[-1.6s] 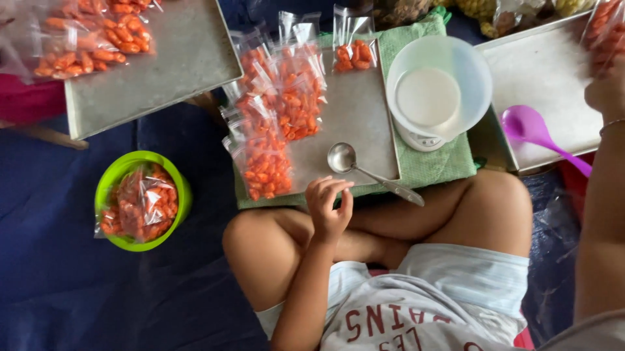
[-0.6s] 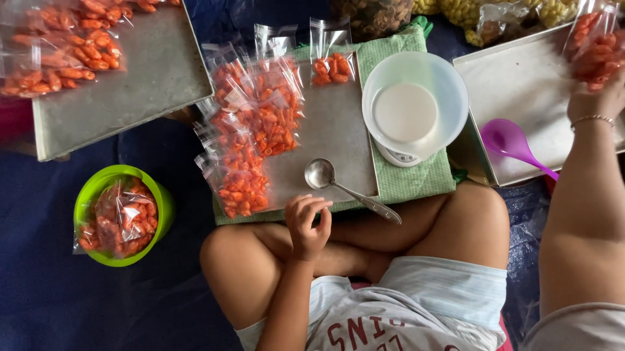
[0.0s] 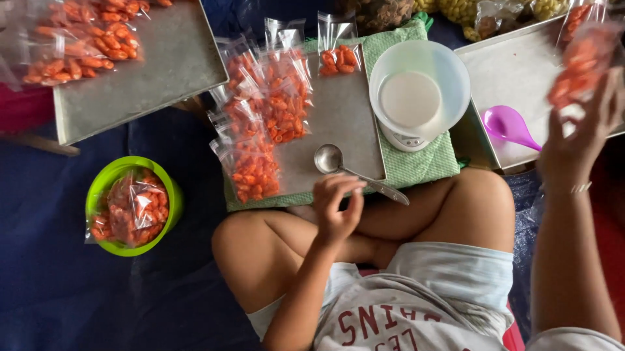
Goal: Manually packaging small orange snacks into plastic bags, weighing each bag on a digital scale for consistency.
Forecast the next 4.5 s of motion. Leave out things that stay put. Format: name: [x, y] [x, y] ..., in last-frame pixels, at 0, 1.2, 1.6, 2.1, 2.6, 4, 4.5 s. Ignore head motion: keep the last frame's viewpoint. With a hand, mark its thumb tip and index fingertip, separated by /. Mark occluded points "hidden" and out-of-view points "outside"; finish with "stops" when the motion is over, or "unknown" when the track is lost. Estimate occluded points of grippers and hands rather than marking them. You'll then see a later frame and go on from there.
small clear bag of orange snacks: [580, 66] [361, 170] [365, 175] [366, 176] [370, 177] [369, 175] [360, 174]
single orange snack piece: hidden [347, 149] [354, 154] [313, 140] stops
left hand: [359, 189]/[361, 183] [361, 148]/[362, 150] [363, 149]/[365, 162] [367, 151]/[362, 165] [359, 152]/[363, 158] [366, 181]/[358, 171] [368, 186]/[354, 172]
right hand: [555, 115]/[604, 75] [367, 162]/[373, 146] [369, 162]/[376, 155] [374, 162]/[379, 167] [374, 162]/[379, 155] [368, 167]/[371, 157] [369, 182]/[375, 161]

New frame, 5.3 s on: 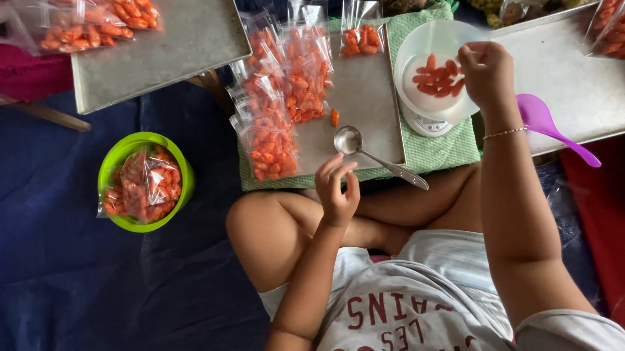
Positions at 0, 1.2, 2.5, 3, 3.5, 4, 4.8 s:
small clear bag of orange snacks: [437, 74] [437, 74] [437, 74] [439, 78] [519, 41] [564, 61] [454, 52]
right hand: [463, 51]/[471, 48] [515, 106]/[542, 87] [508, 103]/[533, 84] [459, 65]/[459, 70] [561, 49]/[581, 13] [606, 93]/[577, 107] [466, 72]/[477, 43]

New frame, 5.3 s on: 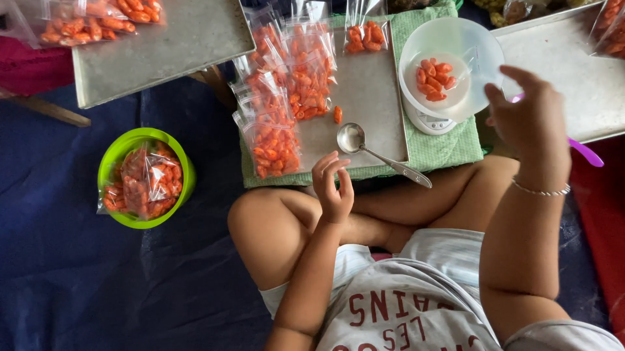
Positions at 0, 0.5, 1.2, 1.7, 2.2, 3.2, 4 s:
small clear bag of orange snacks: [438, 77] [438, 77] [438, 77] [438, 77] [440, 81] [376, 198] [348, 174]
left hand: [343, 170]/[346, 161] [342, 170]/[347, 162] [342, 170]/[346, 162] [343, 170]/[347, 161] [345, 171]/[347, 163] [362, 224]/[383, 178] [346, 165]/[354, 160]
right hand: [487, 94]/[501, 70] [535, 94]/[560, 59] [540, 100]/[572, 66] [529, 101]/[554, 71] [474, 86]/[488, 72] [420, 186]/[400, 181] [408, 171]/[403, 155]

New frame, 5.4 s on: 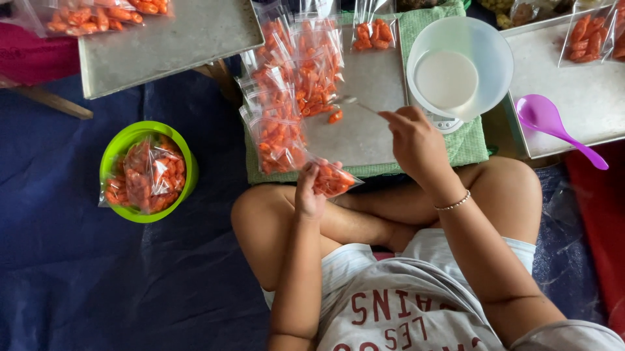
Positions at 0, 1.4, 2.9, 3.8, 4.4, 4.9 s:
small clear bag of orange snacks: [329, 177] [349, 168] [343, 170] [379, 170] [382, 174] [448, 70]
metal spoon: [376, 112] [400, 124] [379, 142] stops
single orange snack piece: [335, 117] [368, 120] hidden hidden hidden hidden
left hand: [313, 161]/[323, 159] [360, 189]/[354, 156] [335, 158]/[341, 158] [368, 152]/[373, 137] [357, 152]/[368, 148] [354, 176]/[356, 173]
right hand: [397, 127]/[382, 115] [425, 137]/[419, 126] [392, 154]/[392, 143] [390, 165]/[393, 159] [402, 158]/[405, 156] [473, 52]/[483, 50]

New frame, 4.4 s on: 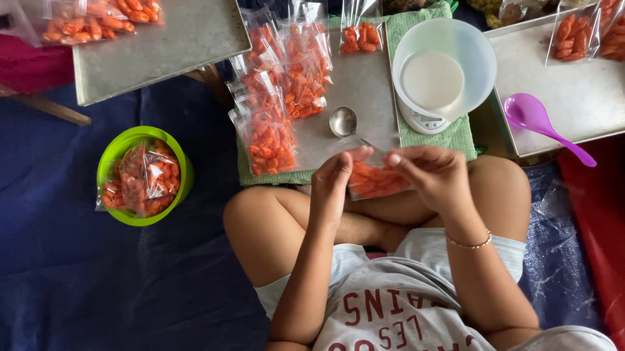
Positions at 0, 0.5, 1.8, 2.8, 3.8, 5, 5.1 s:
small clear bag of orange snacks: [376, 174] [440, 69] [440, 70] [441, 69] [383, 145] [375, 147] [375, 148]
left hand: [350, 152]/[361, 148] [348, 176]/[351, 173] [355, 174]/[358, 171] [353, 176]/[356, 172] [385, 140]/[377, 130] [372, 130]/[364, 144] [375, 130]/[366, 143]
right hand: [395, 157]/[398, 155] [465, 51]/[474, 48] [548, 118]/[576, 105] [475, 56]/[481, 60] [405, 150]/[404, 125] [387, 129]/[389, 146] [388, 129]/[389, 145]

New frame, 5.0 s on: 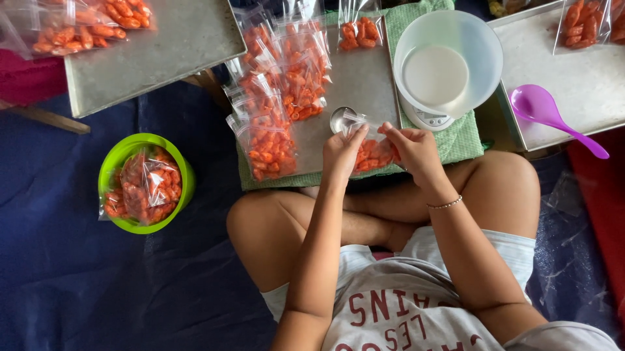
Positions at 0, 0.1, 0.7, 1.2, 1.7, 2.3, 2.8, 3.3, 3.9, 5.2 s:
small clear bag of orange snacks: [373, 147] [373, 149] [380, 157] [381, 157] [384, 153] [388, 153] [391, 156] [388, 146] [436, 64] [436, 64]
single orange snack piece: hidden hidden [389, 133] [366, 118] stops
left hand: [368, 130]/[361, 144] [372, 130]/[364, 144] [373, 139]/[369, 147] [377, 135]/[372, 143] [381, 141]/[376, 136] [390, 155]/[380, 154] [382, 147]/[381, 138] [367, 136]/[373, 130] [344, 178]/[346, 170] [347, 174]/[350, 169]
right hand: [383, 129]/[387, 146] [384, 128]/[387, 145] [394, 132]/[392, 146] [396, 123]/[393, 135] [384, 156]/[394, 150] [400, 138]/[398, 130] [394, 149]/[398, 143] [402, 147]/[410, 125] [462, 44]/[491, 15] [452, 145]/[452, 127]

